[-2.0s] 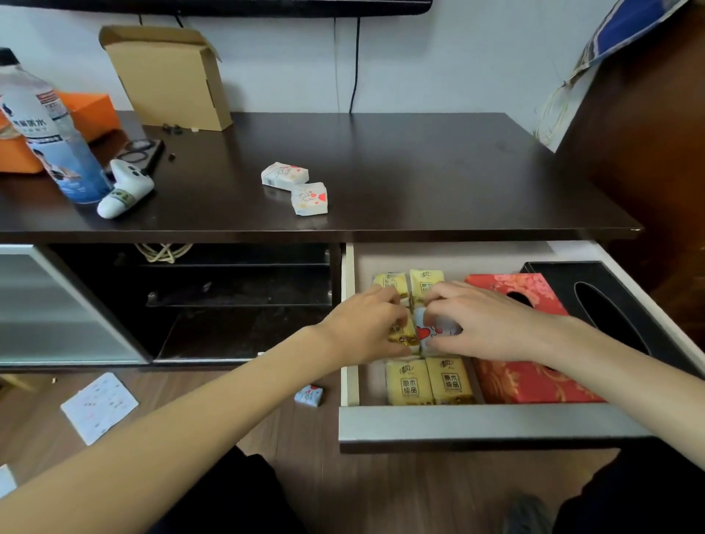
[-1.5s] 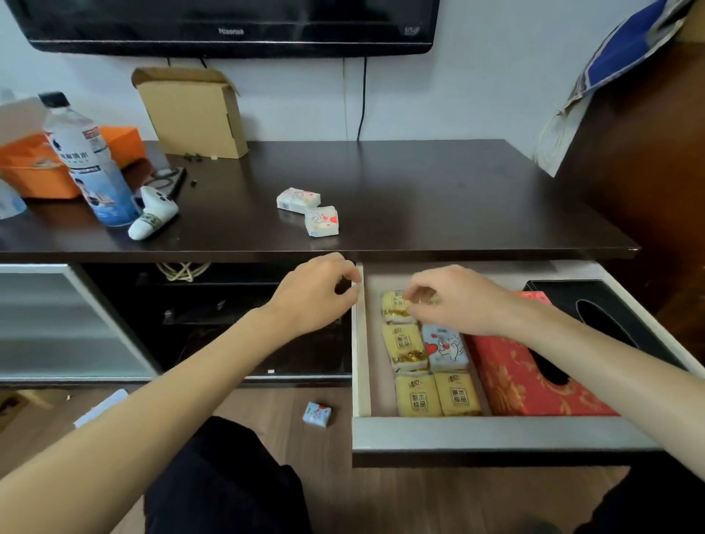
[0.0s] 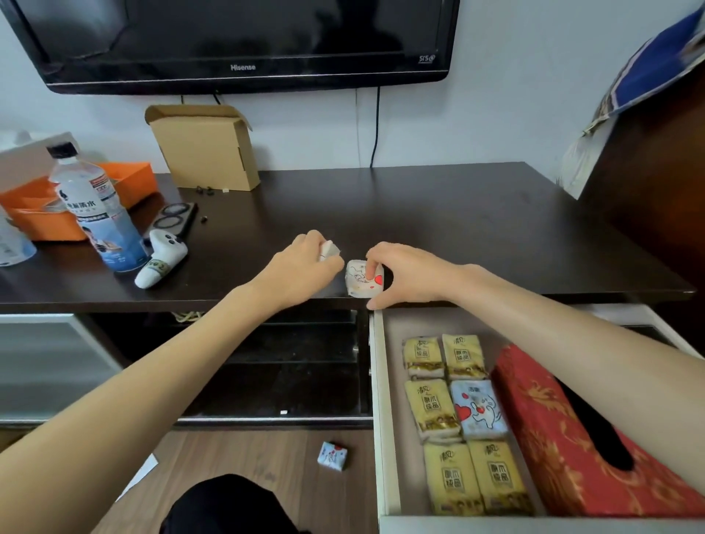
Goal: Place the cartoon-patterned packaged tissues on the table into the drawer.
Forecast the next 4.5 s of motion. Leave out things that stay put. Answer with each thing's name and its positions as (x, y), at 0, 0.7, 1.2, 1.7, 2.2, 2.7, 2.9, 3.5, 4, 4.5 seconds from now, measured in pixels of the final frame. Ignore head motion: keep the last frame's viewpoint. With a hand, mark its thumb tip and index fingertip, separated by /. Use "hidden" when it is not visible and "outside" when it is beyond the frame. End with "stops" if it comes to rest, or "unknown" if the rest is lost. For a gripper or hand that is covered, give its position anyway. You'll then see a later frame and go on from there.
drawer with silver-edged front: (545, 424) (545, 424) (545, 424) (545, 424) (545, 424) (545, 424) (545, 424) (579, 423) (547, 380) (549, 360)
white cartoon tissue pack: (327, 251) (461, 400) (472, 479) (481, 484) (473, 494) stops
white cartoon tissue pack: (365, 279) (489, 382) (515, 470) (506, 472) (502, 464) (466, 366) stops
left hand: (337, 255)/(328, 252) (486, 413)/(466, 389) (502, 475)/(481, 439) (468, 503)/(473, 457) (447, 422)/(455, 396) (435, 423)/(448, 409) (470, 440)/(467, 423) outside/(488, 493) (463, 456)/(459, 411) (424, 419)/(425, 380)
right hand: (367, 304)/(370, 278) (502, 425)/(502, 384) (553, 514)/(533, 467) (524, 493)/(522, 475) (504, 472)/(499, 449) (476, 459)/(499, 448) (483, 447)/(508, 451) outside/(528, 489) (524, 461)/(503, 409) (493, 422)/(490, 377)

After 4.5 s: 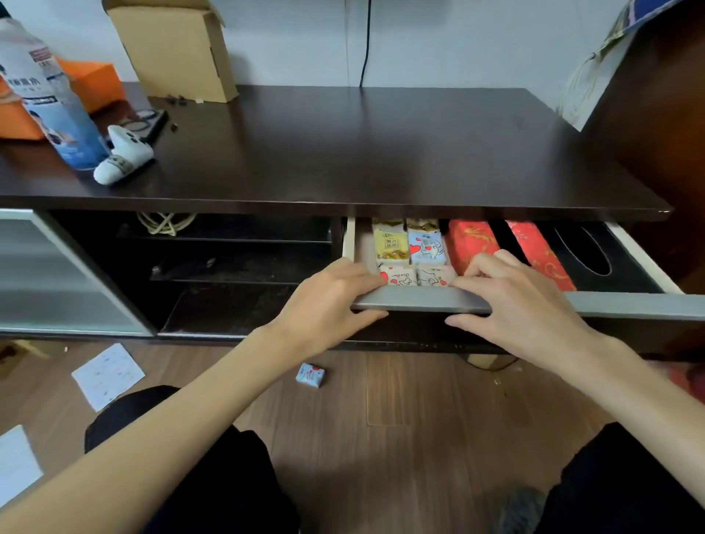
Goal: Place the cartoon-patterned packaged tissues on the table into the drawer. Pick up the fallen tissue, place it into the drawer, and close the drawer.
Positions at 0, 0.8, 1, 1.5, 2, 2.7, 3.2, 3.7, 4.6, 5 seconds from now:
drawer with silver-edged front: (518, 284) hidden hidden hidden (488, 284) (488, 284) (488, 284) (488, 284) (483, 276) (475, 262)
blue cartoon tissue pack: (311, 375) (293, 371) (299, 372) (286, 397) (240, 372) (304, 262) (413, 260) (412, 267) (442, 224) (442, 224)
left hand: (382, 313)/(386, 280) (213, 348)/(212, 352) (213, 352)/(209, 355) (221, 363)/(221, 365) (238, 397)/(243, 348) (325, 290)/(319, 234) (408, 278)/(414, 238) (405, 282)/(414, 261) (401, 286)/(398, 259) (383, 253)/(356, 189)
right hand: (447, 318)/(450, 280) (297, 380)/(297, 377) (304, 379)/(307, 365) (291, 405)/(297, 403) (253, 378)/(262, 375) (384, 295)/(373, 294) (474, 282)/(465, 286) (474, 278)/(466, 283) (502, 293)/(509, 276) (504, 255)/(560, 196)

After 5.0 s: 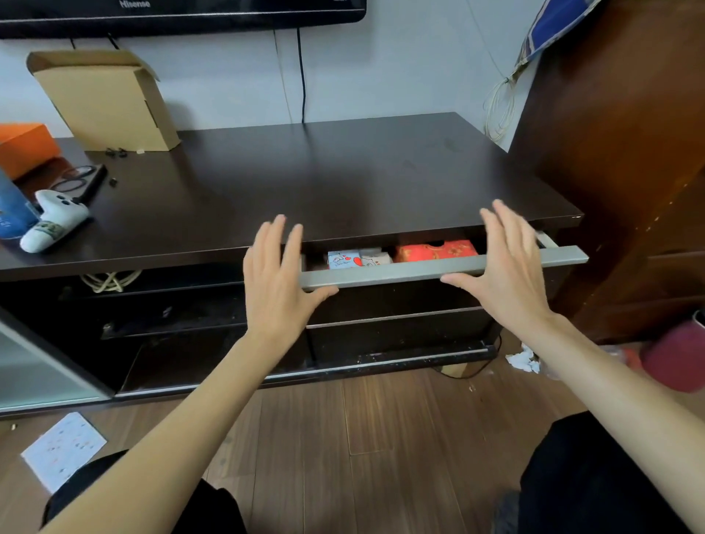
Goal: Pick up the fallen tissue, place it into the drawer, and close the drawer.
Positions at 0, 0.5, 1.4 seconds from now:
drawer with silver-edged front: (435, 275) (420, 278) (401, 280)
left hand: (330, 287)/(294, 229) (316, 303)/(299, 274) (332, 297)/(303, 265)
right hand: (445, 274)/(484, 215) (493, 271)/(551, 265) (483, 273)/(511, 248)

